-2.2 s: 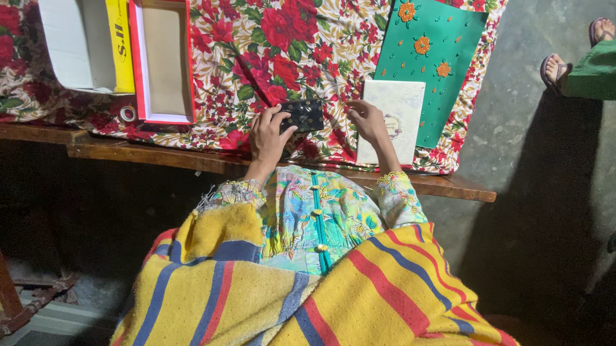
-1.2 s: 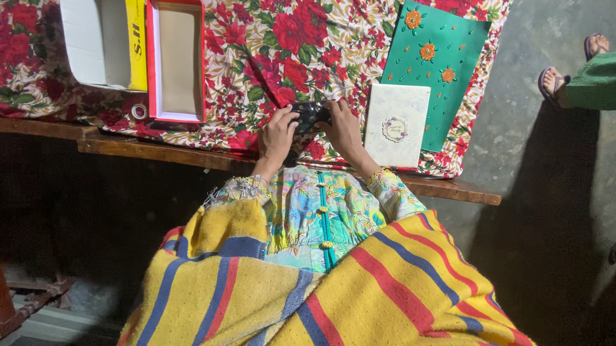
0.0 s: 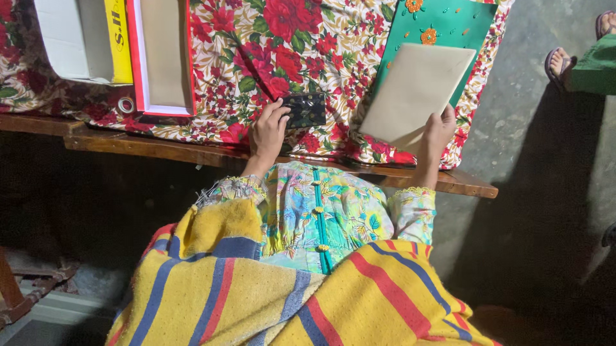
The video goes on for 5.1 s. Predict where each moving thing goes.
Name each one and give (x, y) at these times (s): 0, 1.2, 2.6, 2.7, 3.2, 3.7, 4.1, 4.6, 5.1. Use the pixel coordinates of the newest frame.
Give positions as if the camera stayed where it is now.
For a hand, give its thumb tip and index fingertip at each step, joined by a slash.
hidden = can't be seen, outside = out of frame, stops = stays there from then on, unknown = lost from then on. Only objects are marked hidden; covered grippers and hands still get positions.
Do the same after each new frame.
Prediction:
cream notebook with floral emblem: (417, 98) (377, 106) stops
left hand: (285, 119)/(286, 111) (287, 118)/(288, 109) (297, 114)/(298, 107) (295, 117)/(298, 111) (297, 117)/(294, 109) (299, 133)/(300, 110) (286, 133)/(296, 124) (285, 130)/(295, 122) (290, 135)/(297, 113)
right hand: (431, 115)/(431, 101) (318, 107)/(321, 95) (311, 109)/(310, 95) (311, 107)/(310, 93) (307, 109)/(307, 96) (306, 111)/(305, 97) (307, 117)/(303, 102) (306, 111)/(304, 104) (308, 113)/(309, 98)

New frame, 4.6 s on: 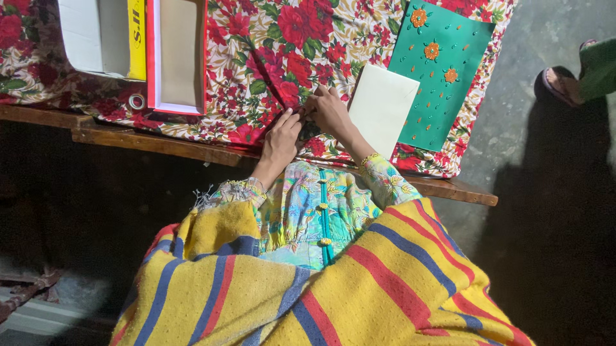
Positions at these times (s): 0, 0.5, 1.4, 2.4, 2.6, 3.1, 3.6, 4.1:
right hand: (309, 116)/(308, 109) (311, 117)/(314, 103) (308, 117)/(316, 104) (314, 122)/(315, 109) (306, 130)/(311, 107) stops

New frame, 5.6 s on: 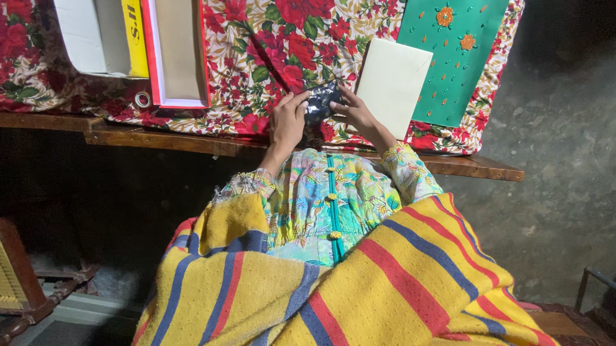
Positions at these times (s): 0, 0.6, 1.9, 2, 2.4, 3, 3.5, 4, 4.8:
small black patterned box: (321, 102) (329, 107) (328, 115) (327, 115) (327, 112) (336, 98) (396, 84) (384, 94) (380, 92)
left hand: (305, 103)/(306, 92) (321, 113)/(316, 93) (326, 131)/(328, 115) (326, 130)/(329, 115) (323, 130)/(328, 115) (326, 120)/(334, 107) (376, 69)/(391, 59) (358, 83)/(381, 66) (346, 79)/(362, 71)
right hand: (333, 103)/(341, 87) (335, 102)/(345, 100) (339, 125)/(343, 105) (336, 125)/(339, 109) (335, 125)/(340, 113) (346, 106)/(347, 103) (389, 97)/(388, 95) (372, 107)/(383, 119) (376, 110)/(378, 112)

